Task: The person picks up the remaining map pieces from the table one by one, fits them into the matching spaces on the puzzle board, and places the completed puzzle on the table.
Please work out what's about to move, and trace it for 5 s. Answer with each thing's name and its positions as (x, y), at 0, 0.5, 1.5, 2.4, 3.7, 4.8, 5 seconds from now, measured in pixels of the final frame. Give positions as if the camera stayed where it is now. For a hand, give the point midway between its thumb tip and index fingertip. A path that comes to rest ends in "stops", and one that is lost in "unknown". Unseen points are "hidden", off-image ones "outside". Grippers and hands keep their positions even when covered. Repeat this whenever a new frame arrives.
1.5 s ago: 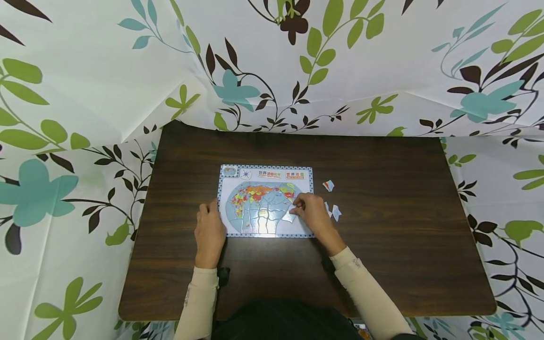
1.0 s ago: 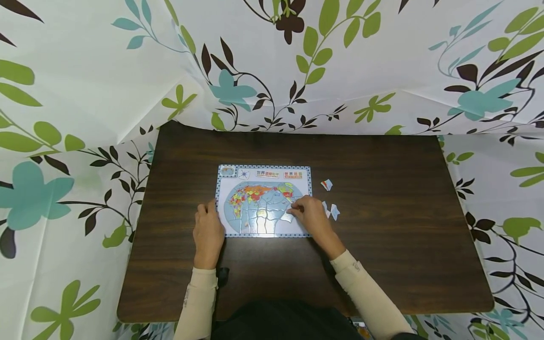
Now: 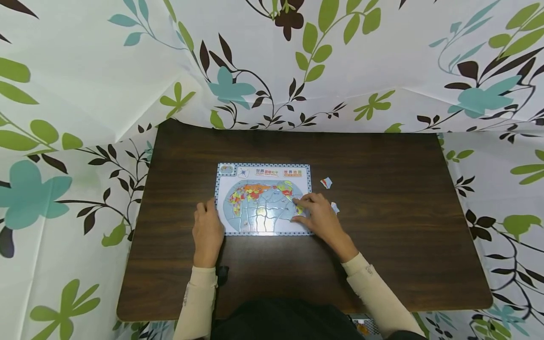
blue puzzle piece with red-orange land: (326, 183) (326, 183) (326, 183) (312, 193) (302, 217) (298, 215) (298, 214)
right hand: (292, 211) (287, 215) (325, 182) (315, 191) (298, 221) (292, 223) (292, 223)

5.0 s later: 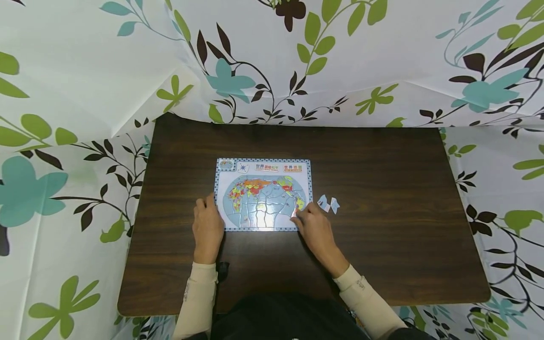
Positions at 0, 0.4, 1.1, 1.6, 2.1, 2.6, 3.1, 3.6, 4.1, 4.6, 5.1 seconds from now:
light blue ocean puzzle piece: (335, 205) (335, 204) (336, 203) (335, 202) (307, 206) (294, 223) (296, 222) (297, 222) (296, 222) (295, 221) (285, 220)
right hand: (292, 219) (317, 203) (335, 205) (334, 202) (305, 209) (292, 226) (291, 226) (292, 225) (291, 225) (290, 225) (280, 223)

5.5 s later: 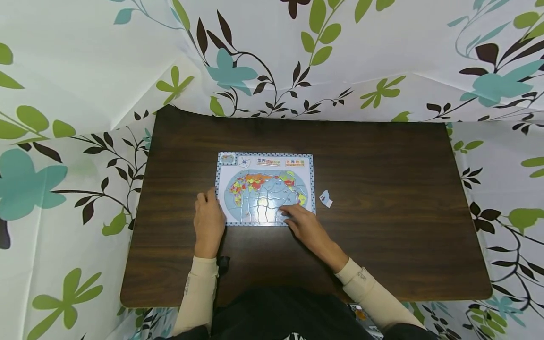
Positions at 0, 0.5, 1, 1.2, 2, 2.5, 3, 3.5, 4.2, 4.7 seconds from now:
light blue ocean puzzle piece: (285, 214) (289, 214) (292, 215) (289, 214) (298, 216) stops
right hand: (280, 217) (282, 215) (288, 211) (280, 220) (295, 223) (297, 217) (300, 216) (323, 193) (326, 198) (326, 196)

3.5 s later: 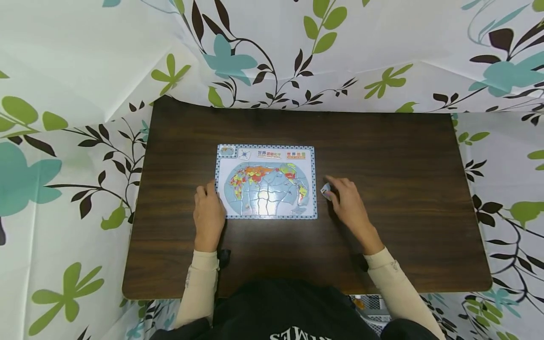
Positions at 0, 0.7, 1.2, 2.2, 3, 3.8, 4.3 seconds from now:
light blue puzzle piece with dark mark: (326, 190) (330, 191) (331, 190) (286, 204) (285, 205) (280, 211) (281, 212)
right hand: (324, 187) (328, 192) (328, 190) (283, 207) (281, 210) (278, 215) (281, 219)

